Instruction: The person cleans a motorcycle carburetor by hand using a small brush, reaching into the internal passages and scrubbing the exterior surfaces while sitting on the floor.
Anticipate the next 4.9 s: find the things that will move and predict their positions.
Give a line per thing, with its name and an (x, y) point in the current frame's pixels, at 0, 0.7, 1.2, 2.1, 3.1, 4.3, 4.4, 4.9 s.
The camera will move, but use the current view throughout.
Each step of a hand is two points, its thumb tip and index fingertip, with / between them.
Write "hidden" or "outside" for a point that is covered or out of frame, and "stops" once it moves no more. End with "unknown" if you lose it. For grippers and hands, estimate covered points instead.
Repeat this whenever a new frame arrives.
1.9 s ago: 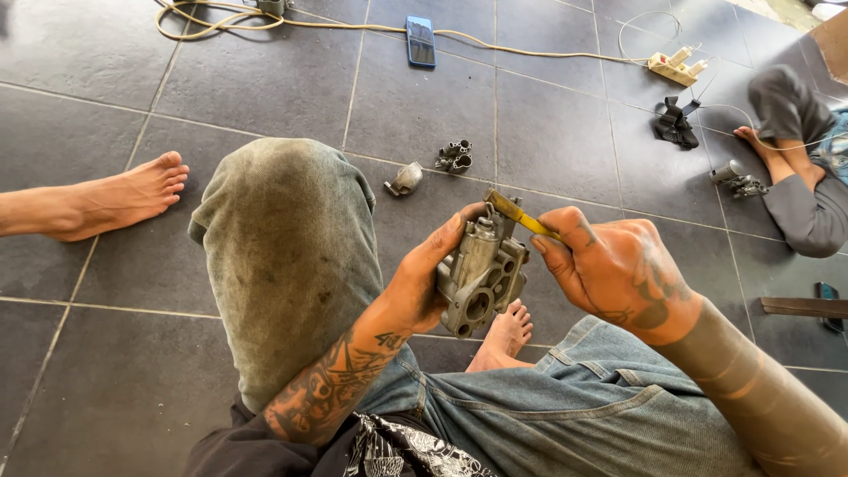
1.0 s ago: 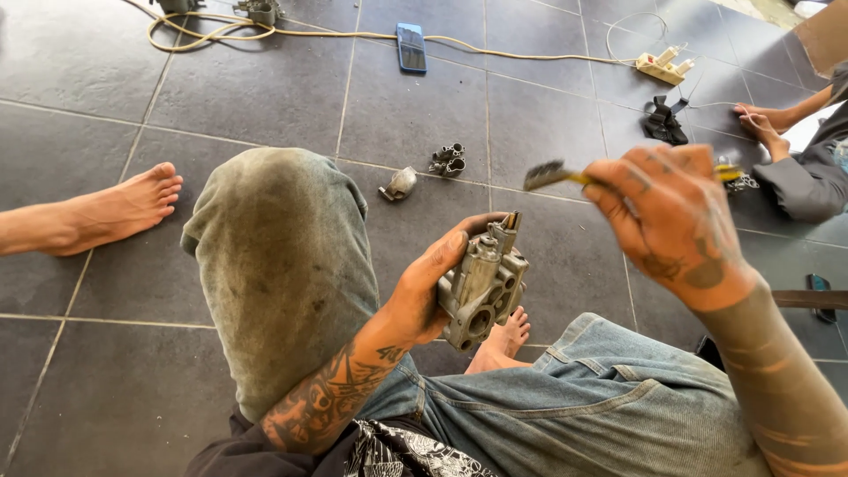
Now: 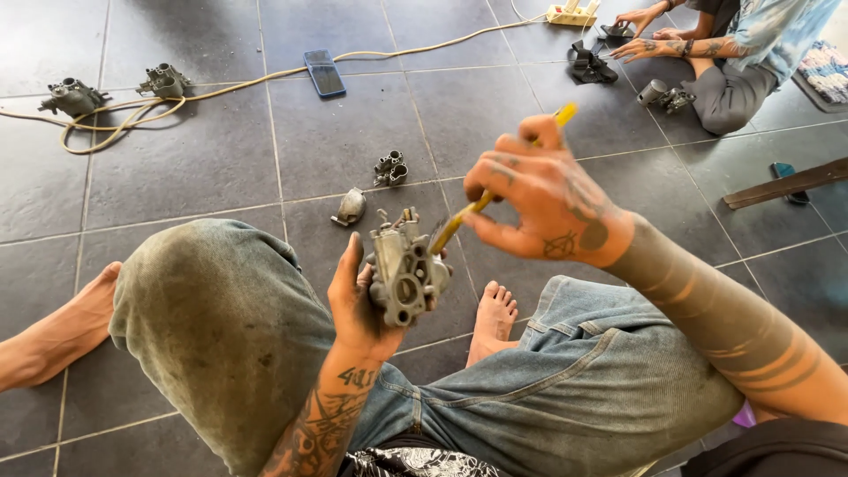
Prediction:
grey metal carburetor body: (404, 270) (412, 279) (411, 273) (431, 289) (436, 283) (436, 275) (434, 273) (421, 258)
yellow toothbrush: (493, 189) (490, 196) (479, 214) (488, 216) (473, 246) (488, 213) (478, 252) (487, 228)
left hand: (356, 235)/(421, 237) (365, 236)/(435, 237) (364, 235)/(428, 233) (392, 239)/(448, 226) (402, 237)/(442, 224) (403, 232)/(440, 218) (408, 234)/(433, 216) (401, 234)/(400, 204)
right hand: (462, 212)/(477, 201) (465, 219)/(474, 206) (455, 234)/(465, 221) (456, 248)/(474, 229) (438, 282)/(459, 263) (448, 242)/(476, 229) (440, 285)/(471, 273) (446, 252)/(484, 254)

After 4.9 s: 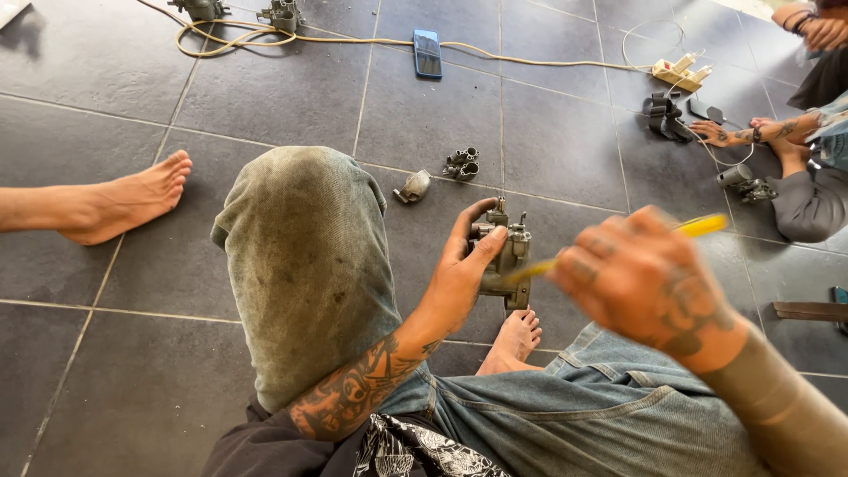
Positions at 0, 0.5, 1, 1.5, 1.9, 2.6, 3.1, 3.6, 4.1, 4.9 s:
grey metal carburetor body: (505, 260) (505, 260) (493, 239) (490, 236) (490, 237) (502, 247) (505, 250) (497, 246) (507, 250) (521, 265)
yellow toothbrush: (596, 253) (616, 250) (565, 247) (542, 239) (552, 244) (557, 251) (556, 244) (566, 251) (564, 239) (565, 256)
left hand: (497, 231)/(499, 203) (493, 227)/(501, 217) (474, 214)/(477, 217) (463, 214)/(467, 223) (465, 219)/(473, 213) (475, 222)/(490, 219) (482, 229)/(483, 226) (474, 223)/(481, 221) (482, 230)/(488, 219) (500, 235)/(522, 236)
right hand: (546, 262)/(582, 277) (556, 263)/(579, 264) (568, 256)/(593, 256) (546, 253)/(568, 253) (555, 263)/(583, 258) (561, 266)/(586, 263) (559, 260)/(579, 252) (571, 265)/(594, 259) (574, 250)/(574, 237) (556, 272)/(548, 257)

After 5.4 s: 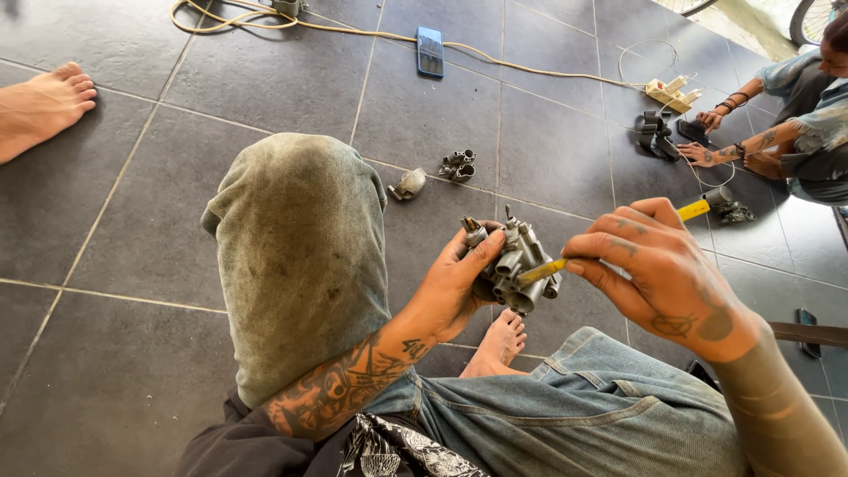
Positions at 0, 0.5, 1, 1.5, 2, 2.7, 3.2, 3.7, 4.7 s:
grey metal carburetor body: (514, 265) (516, 266) (520, 270) (516, 265) (505, 254) (481, 233) (487, 239) (488, 239) (512, 257)
yellow toothbrush: (603, 244) (603, 246) (599, 241) (613, 245) (599, 259) (541, 256) (541, 248) (541, 252) (607, 240)
left hand: (496, 237)/(502, 234) (498, 237)/(504, 236) (498, 237)/(515, 244) (495, 236)/(507, 237) (486, 232)/(490, 225) (492, 253)/(465, 210) (480, 242)/(474, 210) (482, 239)/(475, 215) (504, 252)/(499, 227)
right hand: (568, 264)/(567, 256) (568, 266)/(565, 258) (561, 260)/(560, 246) (578, 259)/(571, 247) (570, 261)/(574, 251) (542, 266)/(534, 221) (545, 263)/(534, 226) (548, 255)/(527, 233) (584, 255)/(558, 247)

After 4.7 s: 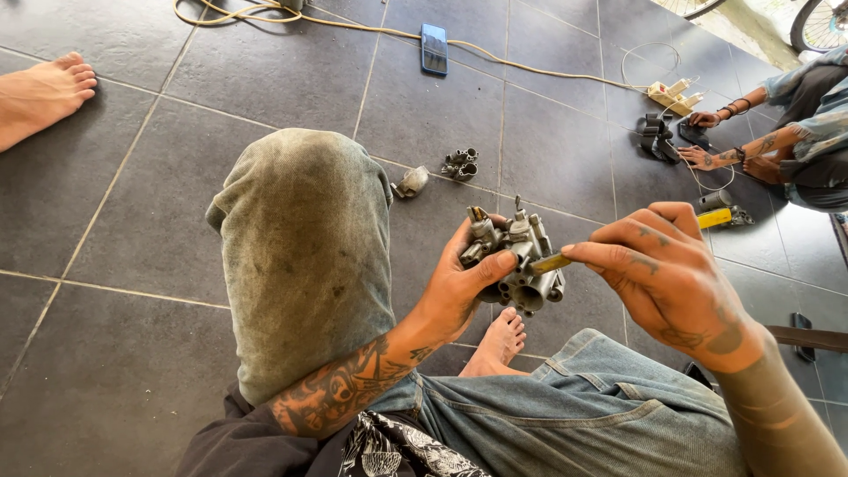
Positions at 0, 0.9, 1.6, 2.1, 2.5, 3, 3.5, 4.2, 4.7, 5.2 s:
grey metal carburetor body: (518, 258) (524, 263) (523, 265) (511, 253) (516, 259) (526, 274) (541, 297) (552, 333) (562, 327) (560, 350)
yellow toothbrush: (616, 244) (617, 242) (637, 229) (637, 256) (638, 248) (695, 215) (686, 232) (642, 266) (660, 246) (640, 262)
left hand: (511, 254)/(505, 228) (514, 254)/(514, 234) (537, 282)/(522, 238) (543, 284)/(505, 223) (545, 303)/(511, 225) (550, 324)/(525, 240) (556, 345)/(547, 264) (556, 367)/(563, 307) (547, 342)/(535, 328) (537, 367)/(534, 366)
right hand: (592, 258)/(566, 250) (599, 258)/(573, 251) (608, 244)/(595, 233) (580, 260)/(571, 247) (598, 261)/(594, 244) (624, 224)/(628, 216) (629, 261)/(627, 252) (599, 307)/(596, 302) (609, 279)/(610, 275) (607, 295)/(598, 286)

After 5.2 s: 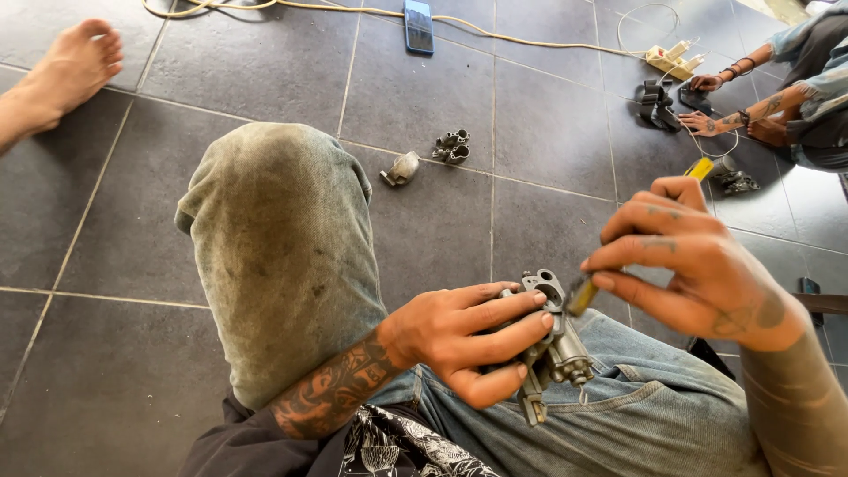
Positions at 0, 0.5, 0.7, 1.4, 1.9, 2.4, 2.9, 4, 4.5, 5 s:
grey metal carburetor body: (546, 344) (545, 360) (547, 363) (549, 373) (558, 398) (549, 369) (526, 320) (512, 272) (501, 280) (498, 267)
yellow toothbrush: (629, 245) (628, 269) (621, 286) (621, 266) (587, 281) (641, 199) (499, 255) (537, 210) (587, 191) (558, 235)
left hand: (523, 362)/(519, 362) (516, 392)/(510, 401) (521, 396)/(514, 404) (519, 406)/(509, 419) (524, 435)/(520, 451) (533, 401)/(530, 423) (521, 357)/(515, 389) (454, 215)/(515, 211) (474, 223)/(529, 221) (473, 215)/(509, 222)
right hand: (596, 282)/(586, 273) (595, 303)/(597, 298) (585, 311)/(582, 295) (579, 321)/(574, 266) (554, 326)/(542, 286) (593, 189)/(601, 193) (542, 241)/(480, 274) (543, 268)/(508, 217) (579, 211)/(572, 162) (556, 244)/(566, 231)

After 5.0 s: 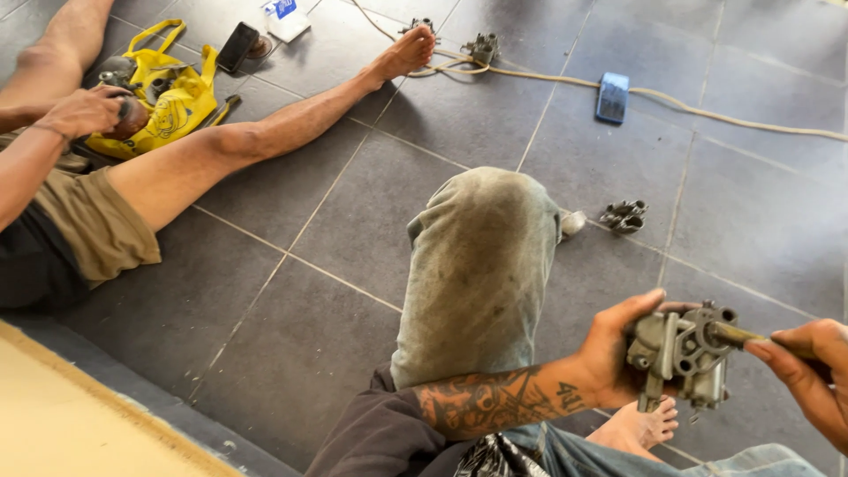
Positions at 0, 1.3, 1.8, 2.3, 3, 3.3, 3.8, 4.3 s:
grey metal carburetor body: (678, 354) (671, 352) (667, 356) (659, 345) (662, 344) (662, 351) (664, 356) (673, 361)
yellow toothbrush: (762, 344) (837, 346) (821, 352) (801, 363) (786, 379) (794, 385) (819, 364) (823, 354)
left hand: (661, 292)/(704, 311) (656, 296)/(692, 304) (655, 298)/(691, 308) (639, 290)/(676, 299) (646, 292)/(680, 297) (649, 297)/(686, 299) (654, 302)/(689, 308) (670, 307)/(709, 318)
right hand: (758, 354)/(776, 344) (766, 328)/(800, 341) (745, 333)/(779, 349) (726, 351)/(758, 362) (702, 367)/(741, 387) (710, 377)/(744, 396) (732, 347)/(765, 366) (737, 357)/(781, 360)

